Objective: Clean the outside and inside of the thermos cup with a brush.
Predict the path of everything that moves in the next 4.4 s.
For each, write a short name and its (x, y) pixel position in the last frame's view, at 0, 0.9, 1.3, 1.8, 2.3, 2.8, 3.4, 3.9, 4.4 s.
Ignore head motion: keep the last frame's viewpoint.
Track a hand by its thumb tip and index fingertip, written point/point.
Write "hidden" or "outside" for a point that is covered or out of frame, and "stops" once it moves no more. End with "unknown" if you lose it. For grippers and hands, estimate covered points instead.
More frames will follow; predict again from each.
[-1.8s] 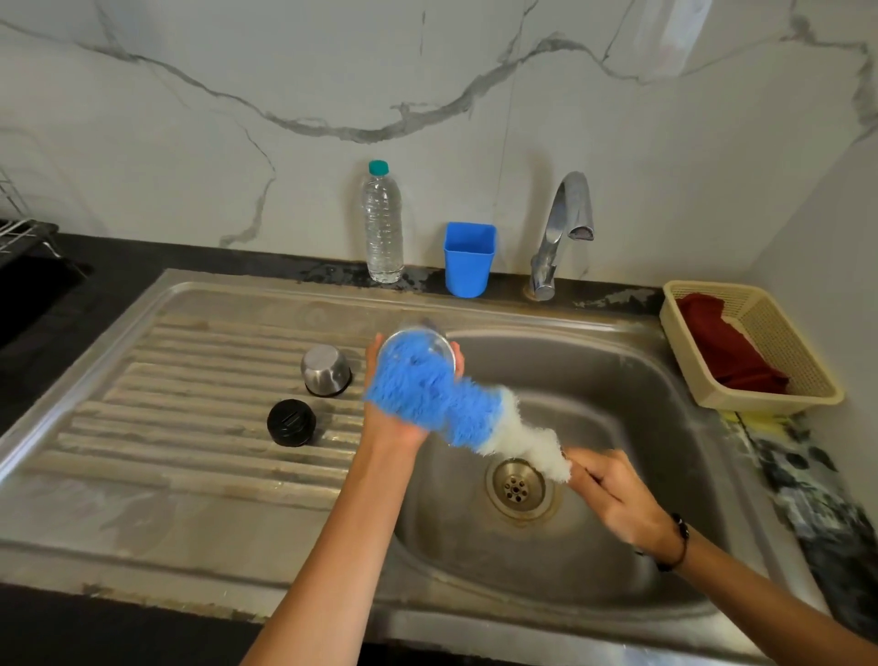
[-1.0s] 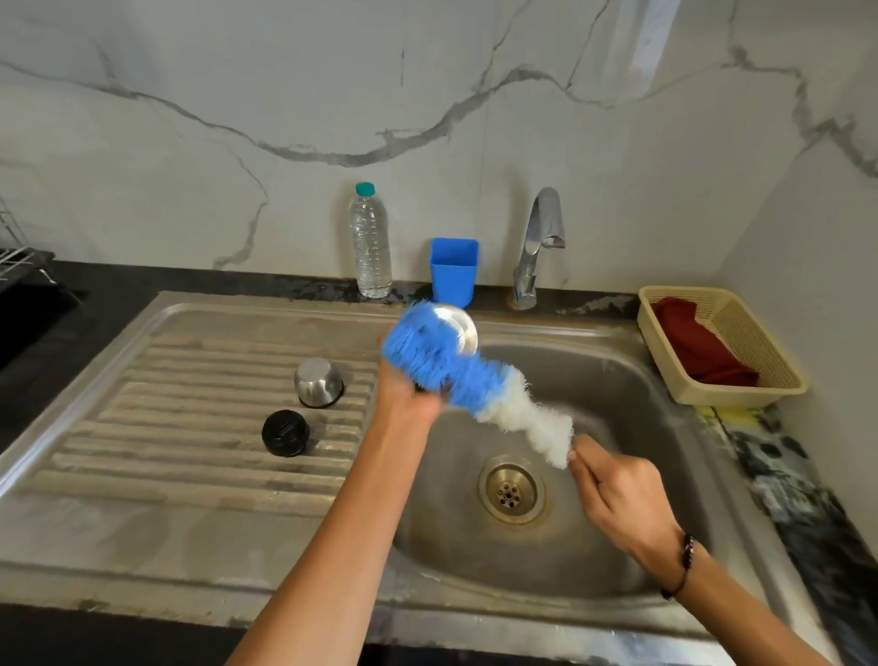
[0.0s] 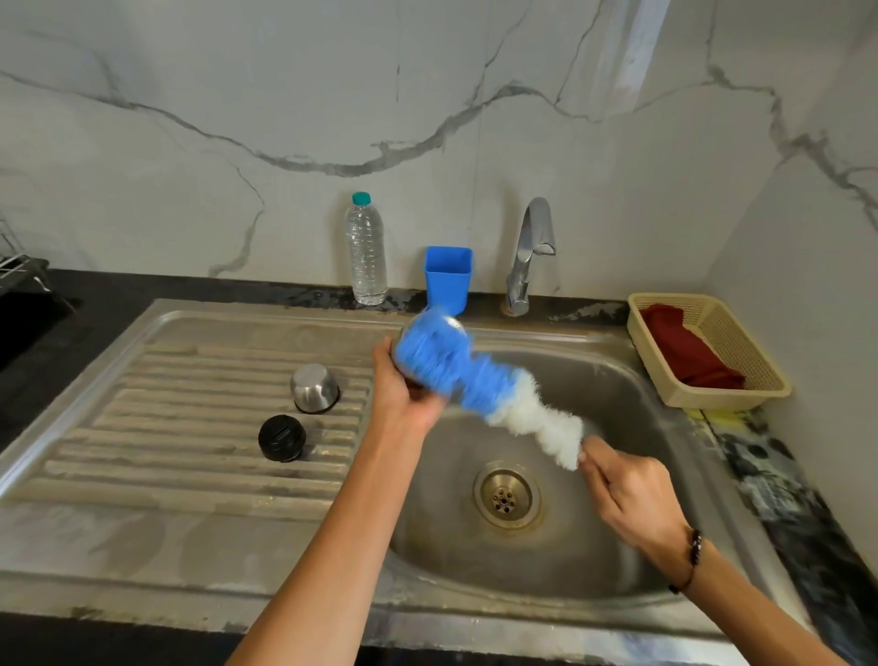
stainless steel thermos body: (423, 352) (404, 393) (410, 389) (421, 378) (422, 378) (412, 380) (434, 391) (431, 403) (414, 404)
blue and white bottle brush: (527, 409) (460, 237) (458, 237) (509, 215) (513, 288) (557, 348) (543, 336) (544, 344) (548, 345)
left hand: (408, 333)/(433, 334) (432, 426)/(394, 380) (437, 422)/(398, 376) (447, 387)/(413, 365) (446, 385)/(411, 364) (434, 394)/(398, 356) (462, 401)/(426, 352) (439, 393)/(433, 357) (417, 386)/(427, 365)
right hand: (586, 440)/(590, 462) (476, 203)/(484, 214) (477, 201)/(485, 210) (548, 207)/(547, 227) (558, 319)/(564, 318) (605, 392)/(612, 396) (595, 372)/(596, 381) (598, 380)/(599, 388) (600, 377)/(602, 388)

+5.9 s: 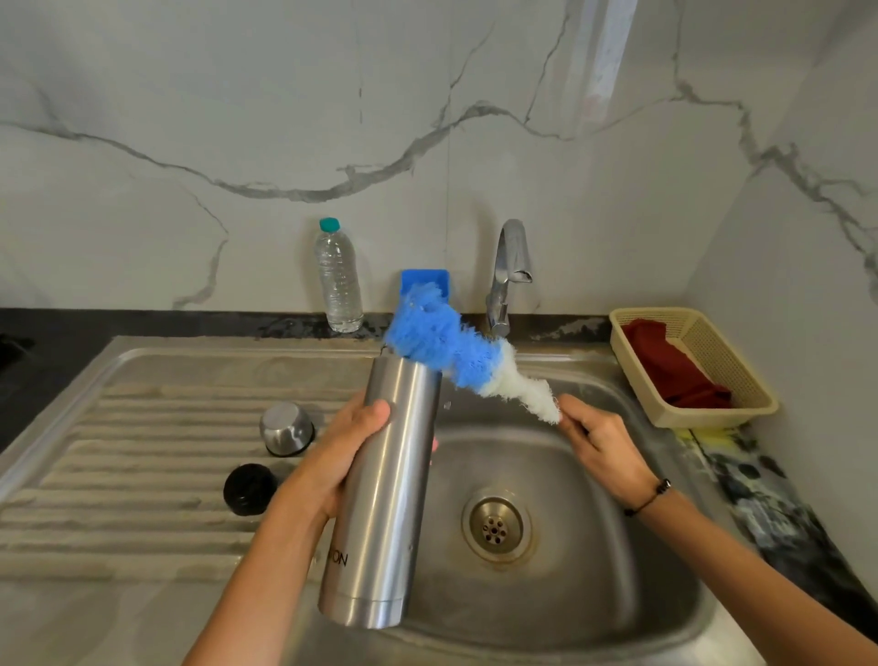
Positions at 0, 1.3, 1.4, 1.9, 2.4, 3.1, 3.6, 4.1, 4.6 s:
stainless steel thermos body: (386, 477) (360, 342) (360, 342) (322, 363) (321, 362) (350, 352) (325, 248) (341, 334) (336, 356)
blue and white bottle brush: (513, 383) (588, 301) (592, 315) (609, 358) (557, 402) (504, 406) (485, 387) (472, 448) (448, 448)
left hand: (404, 414)/(416, 407) (387, 386)/(355, 300) (385, 384)/(363, 302) (375, 401)/(386, 326) (358, 420)/(396, 352) (380, 404)/(428, 341) (359, 318)/(408, 252) (355, 308)/(329, 316) (341, 328)/(343, 340)
right hand: (552, 411)/(556, 426) (674, 320)/(645, 316) (684, 318)/(654, 311) (705, 339)/(683, 349) (621, 398)/(617, 421) (550, 423)/(548, 454) (521, 428)/(510, 442) (518, 499)/(520, 502) (468, 468)/(468, 493)

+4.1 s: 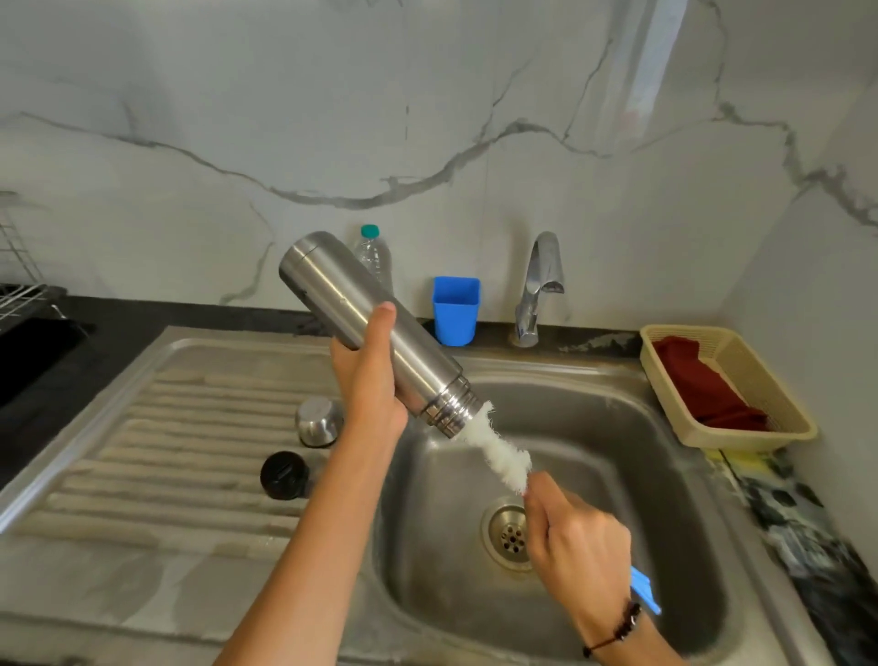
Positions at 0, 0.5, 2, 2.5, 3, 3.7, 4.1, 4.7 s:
stainless steel thermos body: (379, 332) (372, 353) (353, 355) (328, 349) (374, 336) (376, 355) (357, 367) (371, 377)
blue and white bottle brush: (498, 449) (475, 446) (460, 407) (435, 395) (448, 402) (452, 403) (453, 408) (459, 407)
left hand: (394, 308)/(368, 315) (379, 326)/(379, 339) (356, 323)/(365, 343) (329, 317)/(332, 335) (374, 307)/(379, 327) (371, 318)/(379, 343) (361, 333)/(365, 357) (368, 340)/(373, 362)
right hand: (541, 501)/(544, 505) (493, 467)/(493, 491) (572, 466)/(568, 478) (533, 421)/(545, 449) (507, 447)/(512, 478) (535, 459)/(544, 474) (572, 426)/(552, 454) (569, 408)/(552, 439)

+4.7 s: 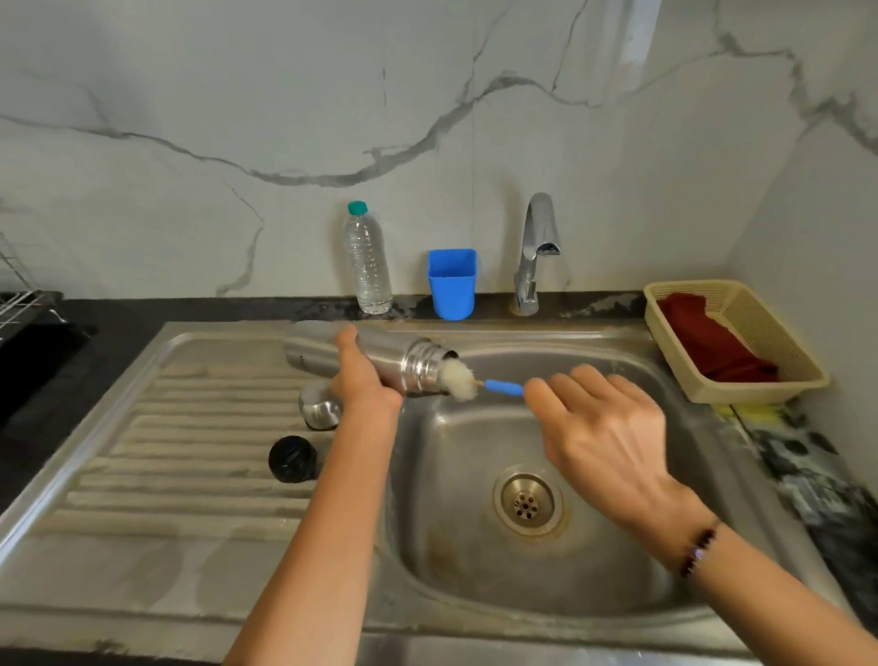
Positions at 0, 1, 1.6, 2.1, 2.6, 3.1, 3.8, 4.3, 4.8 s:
stainless steel thermos body: (370, 357) (334, 339) (334, 343) (310, 332) (294, 346) (332, 332) (311, 312) (278, 310) (285, 319)
blue and white bottle brush: (457, 379) (453, 393) (449, 385) (452, 410) (448, 408) (462, 400) (454, 394) (433, 433) (424, 389)
left hand: (363, 320)/(372, 342) (317, 313)/(339, 318) (320, 317)/(342, 322) (290, 312)/(329, 305) (274, 325)/(316, 315) (316, 303)/(349, 320) (301, 302)/(335, 306) (262, 296)/(314, 290) (285, 292)/(313, 303)
right hand: (568, 372)/(554, 405) (535, 415)/(558, 420) (528, 406)/(540, 409) (546, 459)/(558, 490) (542, 446)/(535, 479) (548, 470)/(544, 492) (546, 455)/(547, 475) (517, 505)/(522, 536) (545, 464)/(536, 446)

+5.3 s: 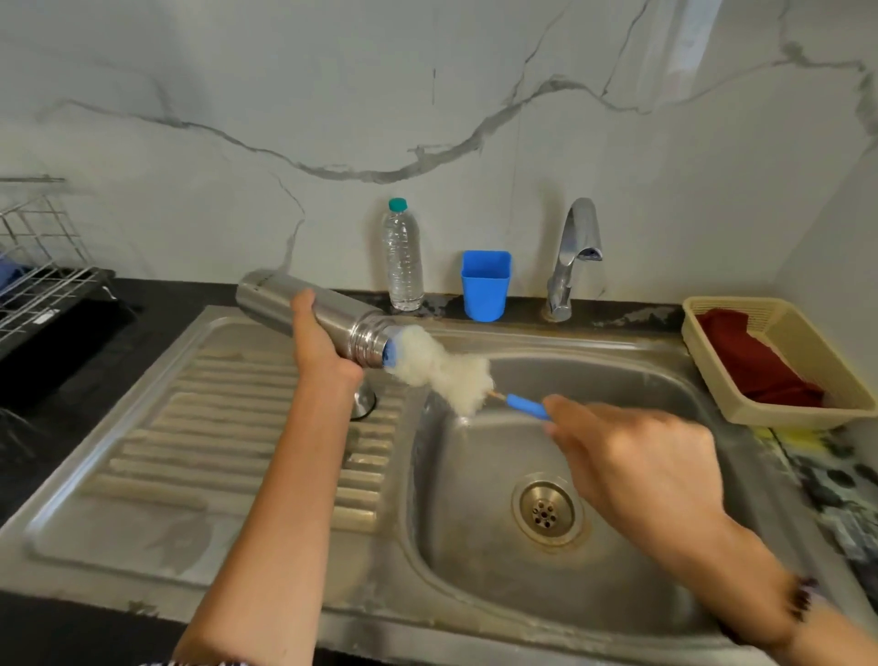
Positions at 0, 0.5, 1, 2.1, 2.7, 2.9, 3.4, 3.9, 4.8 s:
stainless steel thermos body: (317, 319) (321, 298) (347, 337) (328, 321) (310, 346) (313, 331) (288, 295) (331, 275) (356, 269)
blue and white bottle brush: (457, 378) (485, 383) (483, 384) (495, 406) (485, 422) (493, 425) (521, 424) (494, 384) (489, 387)
left hand: (324, 284)/(346, 299) (325, 273)/(353, 282) (353, 296)/(362, 319) (331, 295)/(357, 306) (322, 315)/(325, 341) (326, 305)/(328, 332) (308, 288)/(298, 307) (376, 308)/(328, 293) (391, 307)/(344, 284)
right hand: (560, 432)/(551, 425) (592, 440)/(586, 433) (641, 407)/(599, 395) (570, 466)/(567, 490) (593, 472)/(593, 476) (605, 484)/(596, 480) (620, 459)/(614, 474) (545, 460)/(533, 436) (536, 459)/(521, 457)

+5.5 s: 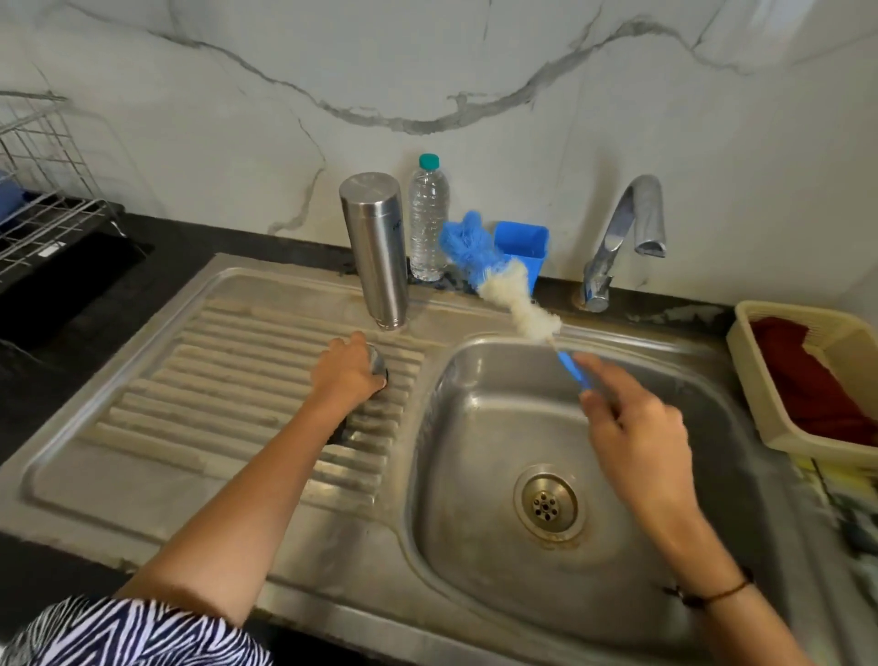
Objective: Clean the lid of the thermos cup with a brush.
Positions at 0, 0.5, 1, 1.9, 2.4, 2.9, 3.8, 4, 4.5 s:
blue and white bottle brush: (525, 309) (571, 243) (561, 237) (547, 364) (538, 393) (517, 421) (514, 422) (526, 418) (537, 428)
steel cup-shaped thermos lid: (372, 365) (435, 351) (440, 355) (437, 309) (438, 311) (428, 341) (423, 338) (420, 343) (433, 369)
left hand: (385, 377)/(359, 349) (435, 336)/(437, 342) (441, 342)/(441, 347) (438, 283)/(449, 296) (441, 264)/(446, 277) (436, 306)/(440, 322) (421, 308)/(438, 316) (397, 286)/(431, 320) (417, 314)/(428, 343)
right hand: (585, 390)/(572, 347) (625, 264)/(623, 269) (617, 240)/(616, 241) (649, 443)/(613, 412) (645, 493)/(605, 457) (618, 516)/(571, 487) (604, 497)/(562, 463) (627, 485)/(584, 457) (669, 513)/(627, 458)

